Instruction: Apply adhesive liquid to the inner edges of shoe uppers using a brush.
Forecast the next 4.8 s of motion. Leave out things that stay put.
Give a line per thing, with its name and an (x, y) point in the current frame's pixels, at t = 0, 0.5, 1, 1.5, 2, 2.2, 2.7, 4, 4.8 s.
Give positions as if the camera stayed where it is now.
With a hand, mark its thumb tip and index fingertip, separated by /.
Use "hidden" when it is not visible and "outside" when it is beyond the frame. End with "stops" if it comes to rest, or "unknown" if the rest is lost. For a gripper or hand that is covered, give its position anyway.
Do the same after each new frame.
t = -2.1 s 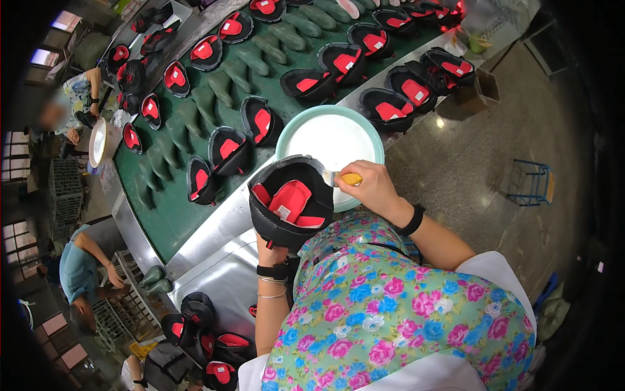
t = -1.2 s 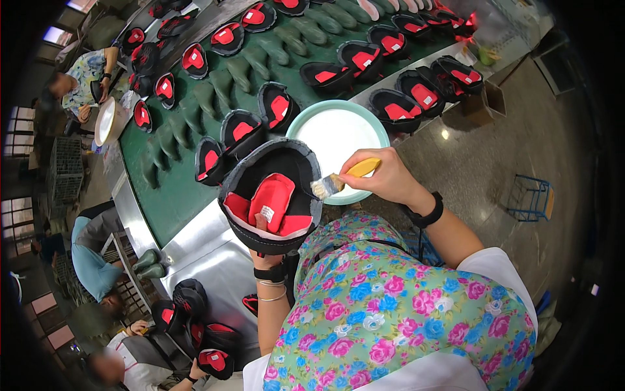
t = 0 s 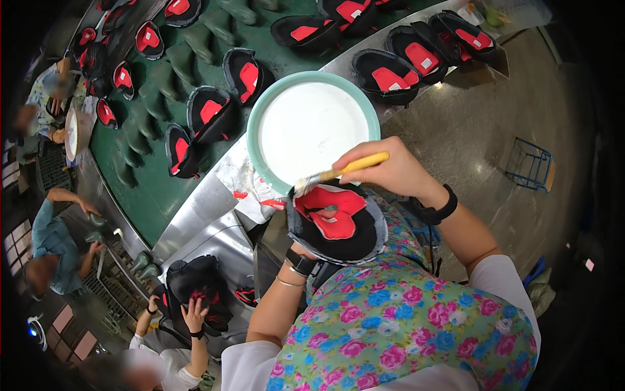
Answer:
yellow-handled brush: (340, 171) (367, 176) (330, 150) (290, 176) (231, 199) (223, 201) (214, 205) (254, 285) (313, 161)
black shoe upper with red lining: (337, 223) (335, 220) (236, 225) (169, 184) (172, 172) stops
black shoe upper with red lining: hidden hidden hidden hidden (161, 270) (161, 270) (136, 271) (224, 242) (255, 247)
left hand: (326, 206)/(335, 190) (316, 211)/(330, 196) (220, 241)/(229, 228) (183, 195)/(174, 196) (182, 231)/(154, 226) (177, 232)/(152, 226) (143, 278)/(131, 287) (208, 273)/(181, 252) (236, 268)/(228, 248)
right hand: (348, 179)/(341, 168) (368, 180)/(370, 173) (329, 138)/(334, 140) (287, 168)/(293, 165) (210, 179)/(219, 183) (203, 183)/(218, 194) (198, 200)/(208, 207) (238, 289)/(227, 266) (314, 166)/(313, 158)

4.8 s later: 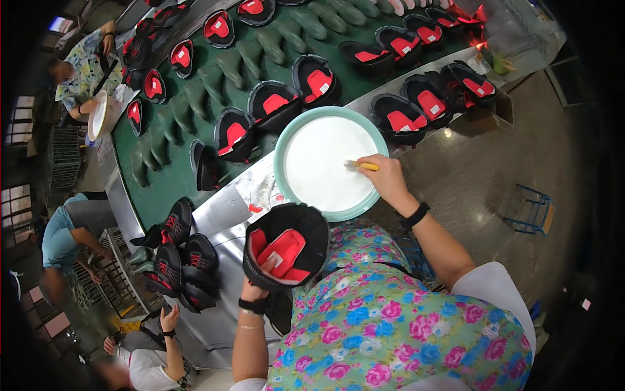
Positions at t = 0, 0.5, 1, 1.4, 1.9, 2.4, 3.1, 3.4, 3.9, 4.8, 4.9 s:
yellow-handled brush: (361, 165) (337, 174) (329, 212) (297, 254) (300, 202) (330, 182) (316, 216) (347, 207) (345, 206) (253, 208) (245, 214)
black shoe upper with red lining: (285, 246) (309, 228) (273, 217) (250, 222) (260, 248) (256, 254) (318, 252) (330, 248) (250, 222) (180, 183) (180, 183)
black shoe upper with red lining: (178, 221) (178, 221) (178, 221) (178, 221) (178, 221) (178, 221) (178, 221) (178, 221) (178, 221) (170, 234) (172, 234)
left hand: (271, 260)/(262, 240) (295, 234)/(286, 205) (257, 227)/(248, 209) (238, 240)/(219, 223) (242, 254)/(236, 235) (236, 253)/(242, 243) (310, 242)/(316, 248) (320, 240)/(327, 247) (235, 229)/(244, 220) (171, 233)/(160, 237) (172, 231)/(161, 236)
right hand: (361, 170)/(361, 162) (345, 182)/(344, 172) (324, 213)/(335, 208) (298, 257)/(304, 250) (302, 209)/(301, 200) (330, 187)/(331, 179) (319, 225)/(315, 213) (346, 212)/(349, 203) (343, 203)/(348, 204) (249, 203)/(256, 200) (234, 196)/(241, 195)

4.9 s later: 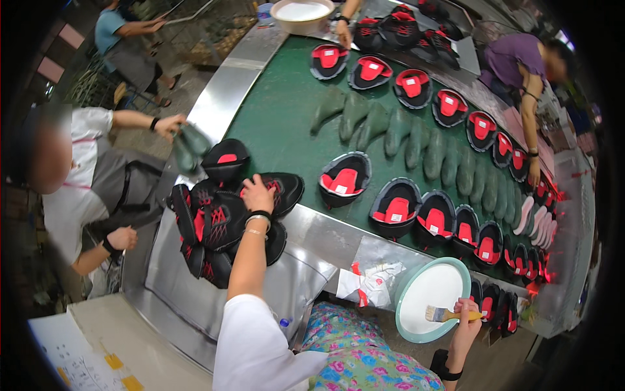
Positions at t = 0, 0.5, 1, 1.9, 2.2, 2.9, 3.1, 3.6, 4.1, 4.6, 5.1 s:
yellow-handled brush: (452, 315) (460, 324) (434, 356) (437, 345) (433, 320) (428, 324) (432, 325) (432, 324) (436, 324) (440, 325) (444, 325)
black shoe upper with red lining: (273, 194) (201, 193) (390, 285) (364, 350) (339, 353) (379, 343) (375, 336) (342, 319) (172, 225) hidden hidden
black shoe upper with red lining: (516, 325) (516, 325) (516, 325) (516, 325) (516, 325) (516, 325) (516, 325) (516, 325) (516, 325) (516, 325) (502, 313)
left hand: (272, 189)/(256, 177) (182, 189)/(180, 186) (365, 279)/(375, 279) (350, 348)/(358, 317) (322, 355)/(331, 336) (361, 355)/(377, 339) (357, 350)/(373, 332) (316, 323)/(322, 302) (165, 250)/(174, 230) (472, 355)/(484, 352) (490, 333)/(498, 320)
right hand: (466, 303)/(461, 302) (473, 311)/(465, 311) (416, 354)/(433, 338) (440, 339)/(441, 338) (431, 321)/(433, 319) (427, 325)/(428, 323) (431, 326)/(433, 323) (434, 323)/(437, 320) (436, 325)/(438, 322) (407, 321)/(415, 311) (442, 327)/(450, 316)

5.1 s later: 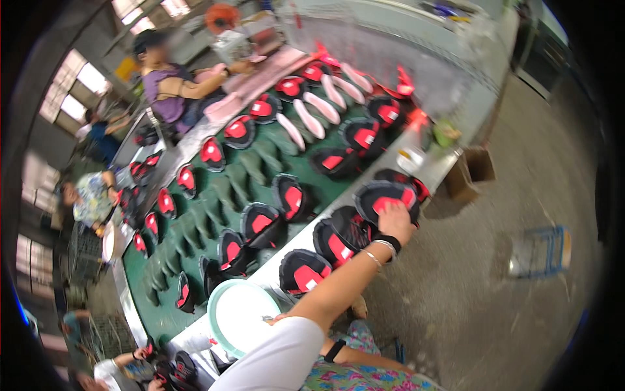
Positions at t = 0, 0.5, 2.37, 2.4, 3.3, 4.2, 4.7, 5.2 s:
yellow-handled brush: (270, 320) (287, 325) (264, 337) (262, 336) (221, 337) (201, 340) (195, 340) (194, 339)
black shoe upper with red lining: (386, 202) (306, 193) (179, 307) (179, 307) (179, 307) (181, 296) (186, 293) (186, 293)
black shoe upper with red lining: (305, 273) (305, 273) (299, 275) (292, 274) (169, 320) (164, 319) (179, 314) (176, 311)
left hand: (412, 227)/(399, 207) (321, 242)/(310, 215) (315, 290)/(315, 284) (314, 291)/(313, 283) (179, 333)/(178, 329) (190, 310)/(181, 300) (174, 321)/(176, 320) (172, 334)/(180, 335)
right hand: (271, 322)/(266, 310) (278, 328)/(276, 323) (270, 350)/(263, 343) (270, 348)/(264, 342) (223, 340)/(220, 336) (203, 345)/(200, 341) (198, 343)/(194, 340) (197, 344)/(194, 340)

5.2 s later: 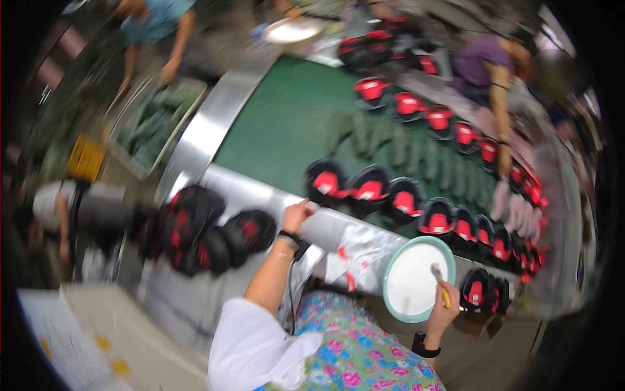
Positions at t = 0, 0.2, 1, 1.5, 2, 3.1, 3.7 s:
yellow-handled brush: (441, 285) (437, 282) (444, 296) (437, 296) (424, 302) (432, 311) (422, 311)
left hand: (306, 202)/(311, 211) (318, 234)/(324, 255) (349, 300)/(350, 314) (371, 288)/(367, 295) (348, 286)/(338, 302) (360, 292)/(361, 294) (331, 281)/(334, 280)
right hand: (435, 290)/(440, 286) (438, 286)/(440, 281) (442, 301)/(448, 297) (437, 298)/(439, 296) (425, 301)/(428, 300) (431, 312)/(433, 308) (423, 310)/(424, 307)

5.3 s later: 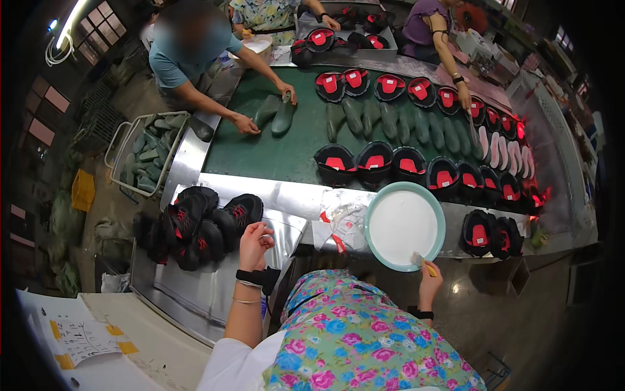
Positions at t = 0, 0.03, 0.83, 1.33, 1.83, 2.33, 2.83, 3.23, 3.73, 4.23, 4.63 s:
yellow-handled brush: (424, 264) (423, 263) (424, 258) (427, 252) (421, 249) (416, 245) (414, 248) (421, 254) (413, 263) (420, 262) (428, 239)
black shoe upper with red lining: (241, 212) (241, 212) (241, 212) (241, 212) (241, 212) (241, 212) (241, 212) (241, 212) (241, 212) (232, 199) (196, 195)
left hand: (260, 224)/(264, 224) (259, 224)/(263, 224) (231, 252)/(216, 246) (245, 237)/(217, 221) (228, 221)/(214, 207) (244, 232)/(245, 213) (244, 219)/(248, 205) (237, 217)/(240, 206) (230, 220)/(228, 205) (229, 212)/(228, 203) (196, 208)/(189, 200)
right hand: (425, 265)/(427, 262) (423, 265)/(425, 262) (423, 259)/(425, 256) (427, 252)/(430, 249) (421, 250)/(423, 246) (418, 245)/(421, 242) (412, 248)/(415, 248) (418, 257)/(423, 255) (412, 266)/(415, 263) (421, 265)/(423, 261) (429, 241)/(431, 236)

